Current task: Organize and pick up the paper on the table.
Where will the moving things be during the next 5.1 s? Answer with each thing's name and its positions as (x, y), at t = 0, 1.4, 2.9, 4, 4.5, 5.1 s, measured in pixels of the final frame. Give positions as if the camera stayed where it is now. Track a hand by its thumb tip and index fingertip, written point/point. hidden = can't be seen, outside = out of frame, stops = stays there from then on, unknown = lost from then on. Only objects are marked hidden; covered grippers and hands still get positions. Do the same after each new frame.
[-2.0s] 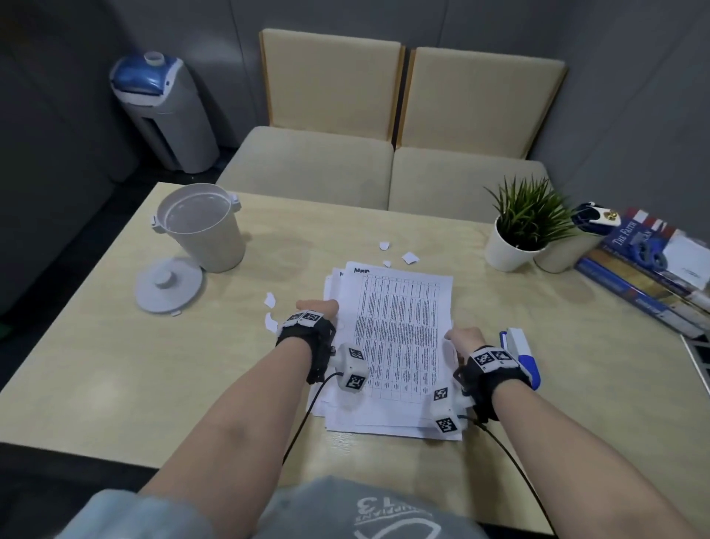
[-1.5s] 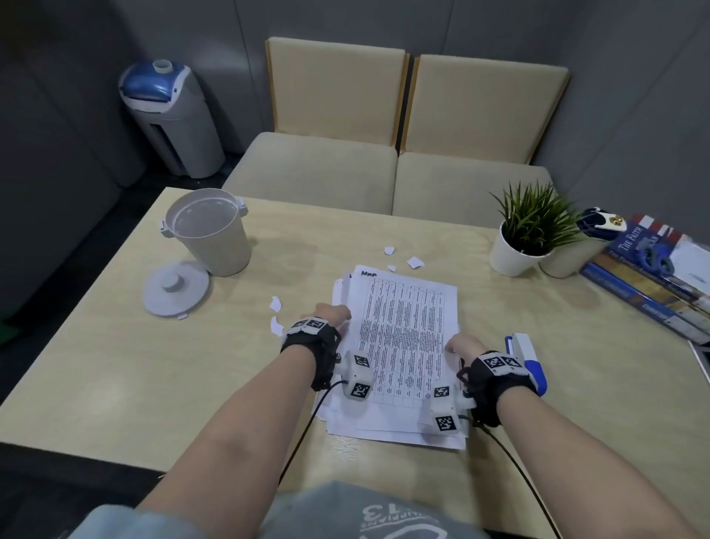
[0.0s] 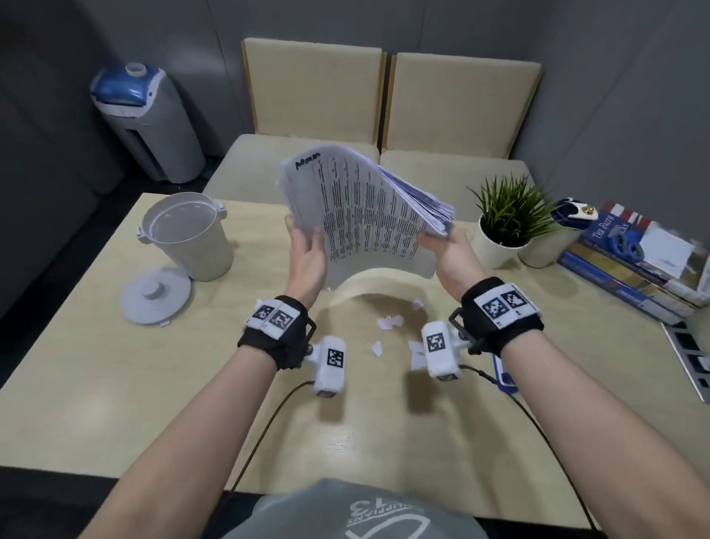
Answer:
stack of printed paper: (368, 214) (413, 218) (400, 279) (366, 247) (364, 252) (365, 246)
left hand: (318, 226)/(291, 211) (381, 192)/(376, 193) (379, 239)/(357, 250) (322, 246)/(316, 241) (319, 248)/(315, 239) (317, 184)/(314, 205)
right hand: (414, 234)/(411, 212) (447, 197)/(441, 193) (469, 272)/(457, 257) (391, 251)/(393, 232) (415, 234)/(401, 194) (409, 232)/(411, 208)

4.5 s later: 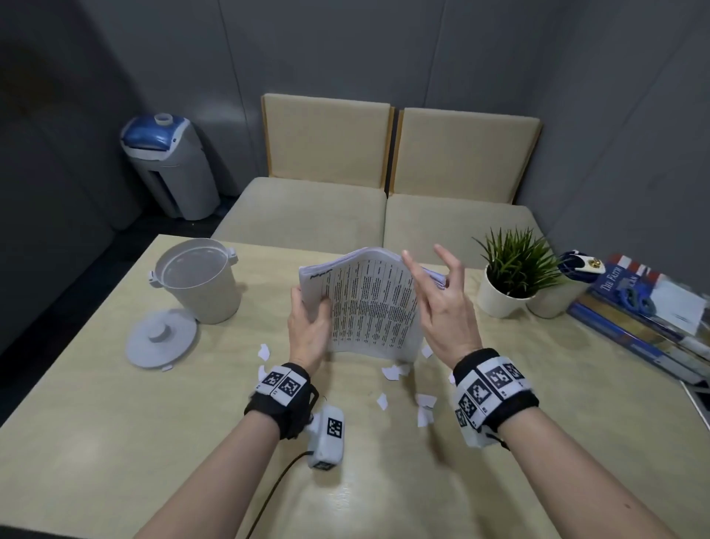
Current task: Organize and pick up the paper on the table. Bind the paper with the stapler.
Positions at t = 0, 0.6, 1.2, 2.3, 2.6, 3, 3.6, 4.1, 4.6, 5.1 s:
stack of printed paper: (371, 307) (372, 301) (371, 299) (402, 430) (395, 434) stops
blue and white stapler: (527, 421) (527, 421) (527, 421) (527, 421) (514, 392) (518, 404) (373, 306) (349, 303) (338, 306) (328, 306)
left hand: (326, 299)/(323, 291) (327, 241)/(322, 258) (336, 255)/(316, 252) (353, 371)/(355, 361) (344, 378)/(348, 368) (345, 376)/(353, 368) (346, 371)/(354, 364) (340, 365)/(347, 361) (344, 359)/(347, 350) (339, 358)/(337, 346)
right hand: (422, 288)/(408, 250) (415, 285)/(418, 263) (410, 293)/(412, 277) (449, 405)/(444, 386) (500, 390)/(518, 376) (514, 403)/(538, 403) (374, 312)/(380, 301) (354, 300)/(361, 298) (343, 301)/(354, 300) (327, 288)/(340, 299)

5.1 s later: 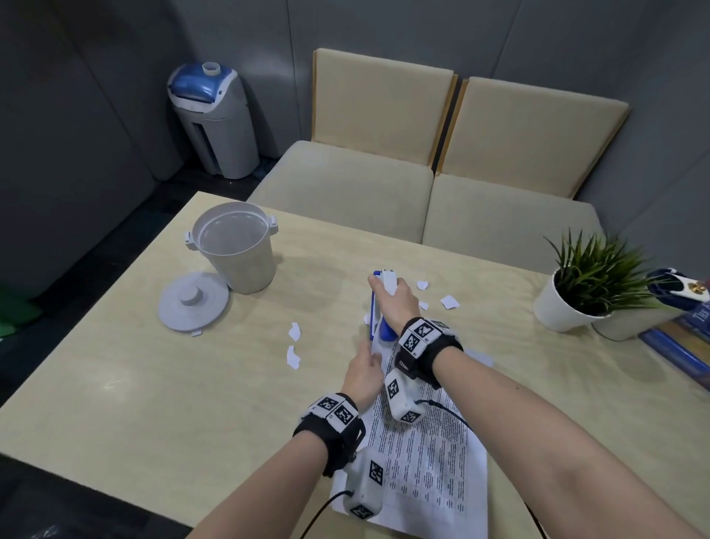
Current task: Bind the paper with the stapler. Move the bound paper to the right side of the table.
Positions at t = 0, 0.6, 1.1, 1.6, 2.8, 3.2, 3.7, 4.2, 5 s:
stack of printed paper: (422, 439) (421, 438) (422, 433) (422, 439) (422, 422) (423, 416) (481, 421) (676, 500) (670, 495)
blue and white stapler: (383, 303) (383, 302) (387, 301) (389, 301) (526, 356) (527, 345) (531, 357) (534, 370) (534, 370)
left hand: (375, 352)/(373, 338) (378, 352)/(383, 348) (399, 335)/(386, 331) (396, 332)/(387, 328) (385, 335)/(366, 315) (388, 322)/(362, 305) (440, 327)/(437, 332) (617, 501)/(599, 469) (656, 478)/(611, 455)
right hand: (372, 275)/(382, 288) (371, 271)/(378, 288) (374, 271)/(378, 288) (374, 278)/(384, 295) (532, 350)/(540, 344) (521, 341)/(540, 335) (536, 447)/(535, 417) outside outside

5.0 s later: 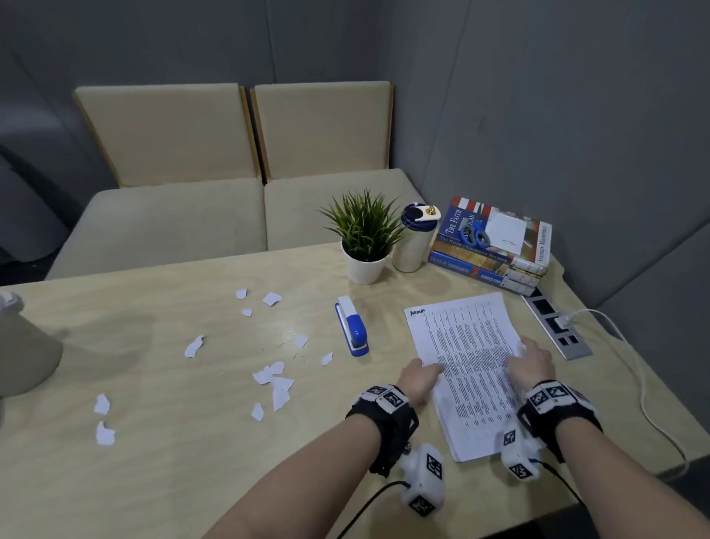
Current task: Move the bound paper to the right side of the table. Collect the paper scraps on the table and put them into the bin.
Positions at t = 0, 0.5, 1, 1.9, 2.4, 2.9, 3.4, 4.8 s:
stack of printed paper: (472, 370) (486, 360) stops
small white paper scrap: (300, 340) (300, 340) (300, 340) (300, 340) (300, 340) (300, 340) (300, 340) (279, 370)
left hand: (443, 365)/(424, 363) (253, 370)/(263, 367) (104, 402)/(92, 393) (99, 407)/(99, 403) (117, 438)/(101, 430) (116, 436)/(101, 438) (113, 435)/(99, 431) (259, 419)/(256, 415)
right hand: (511, 360)/(522, 340) (361, 368)/(350, 349) (291, 391)/(291, 383) (279, 386)/(296, 374) (284, 381)/(284, 377) (288, 400)/(288, 397) (268, 381)/(272, 366) (265, 374)/(268, 363)

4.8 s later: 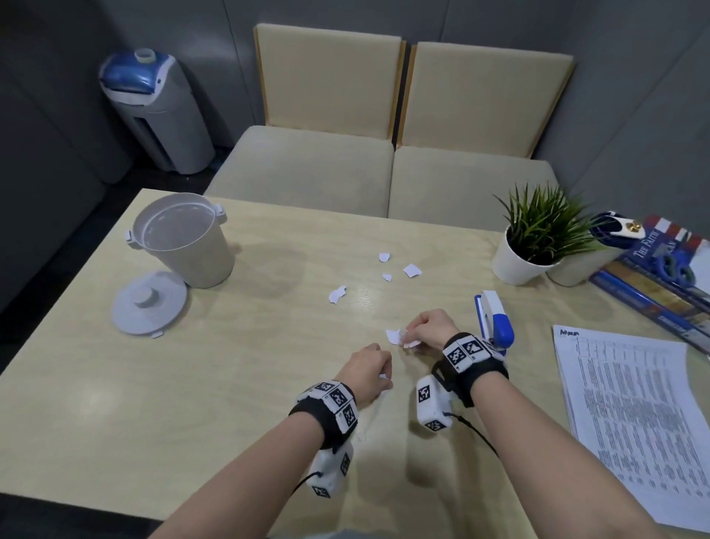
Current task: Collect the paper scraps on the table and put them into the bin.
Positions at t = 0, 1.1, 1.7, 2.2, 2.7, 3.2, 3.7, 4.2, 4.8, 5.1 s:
elongated white paper scrap: (337, 293) (339, 294) (343, 299) (359, 293) hidden hidden hidden hidden hidden hidden
small white paper scrap: (384, 257) (384, 257) (384, 257) (384, 257) (384, 257) (384, 257) (383, 257) (380, 260) (309, 254) (172, 194)
square white paper scrap: (412, 270) (412, 270) (412, 270) (412, 270) (412, 270) (412, 270) (409, 275) (394, 270) (374, 281) (335, 267)
white paper scrap with lobed edge: (395, 337) (439, 324) (431, 323) (447, 324) (458, 353) (433, 281) (413, 279) (396, 272) (374, 281) (335, 267)
left hand: (387, 382)/(385, 378) (338, 303)/(342, 290) (336, 300)/(342, 295) (357, 285)/(359, 280) (385, 283)/(384, 272) (383, 282)/(388, 282) (384, 263)/(382, 250) (382, 262)/(381, 261) (314, 256)/(312, 256) (169, 190)/(168, 195)
right hand: (402, 343)/(409, 334) (439, 329)/(446, 318) (437, 326)/(437, 321) (447, 333)/(453, 322) (465, 355)/(463, 350) (430, 286)/(439, 278) (414, 281)/(416, 274) (388, 278)/(395, 267) (373, 291)/(376, 283) (333, 276)/(338, 267)

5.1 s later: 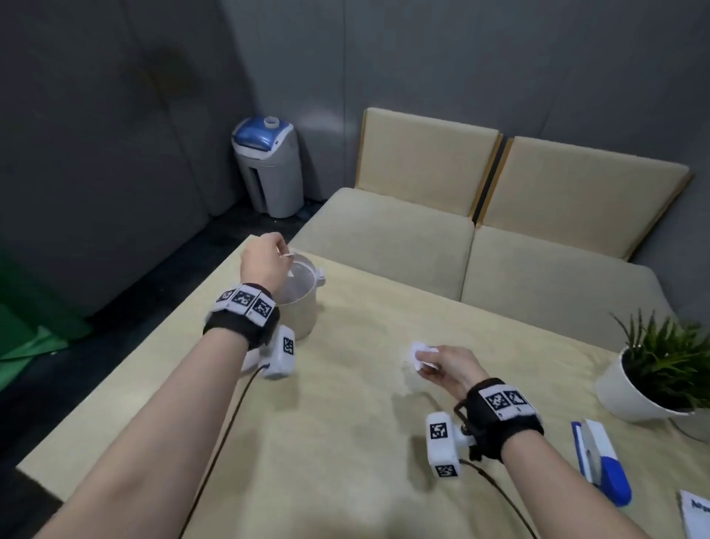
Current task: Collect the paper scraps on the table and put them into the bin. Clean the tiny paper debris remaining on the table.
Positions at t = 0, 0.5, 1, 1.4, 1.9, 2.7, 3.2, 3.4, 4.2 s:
square white paper scrap: (423, 356) (305, 262) hidden hidden hidden hidden hidden hidden hidden
white paper scrap with lobed edge: (423, 356) (305, 262) hidden hidden hidden hidden hidden hidden hidden
left hand: (287, 252)/(285, 256) (241, 262)/(256, 254) (285, 367)/(295, 362) (386, 420)/(387, 408) (386, 418)/(386, 416) (434, 432)/(424, 394) (434, 480)/(434, 436) (418, 480)/(417, 435) (448, 486)/(439, 455)
right hand: (418, 363)/(426, 357) (303, 267)/(306, 259) (366, 294)/(351, 291) (551, 470)/(540, 456) (469, 482)/(487, 452) (449, 452)/(468, 423) (439, 473)/(445, 438) (485, 473)/(504, 447) (469, 492)/(472, 469)

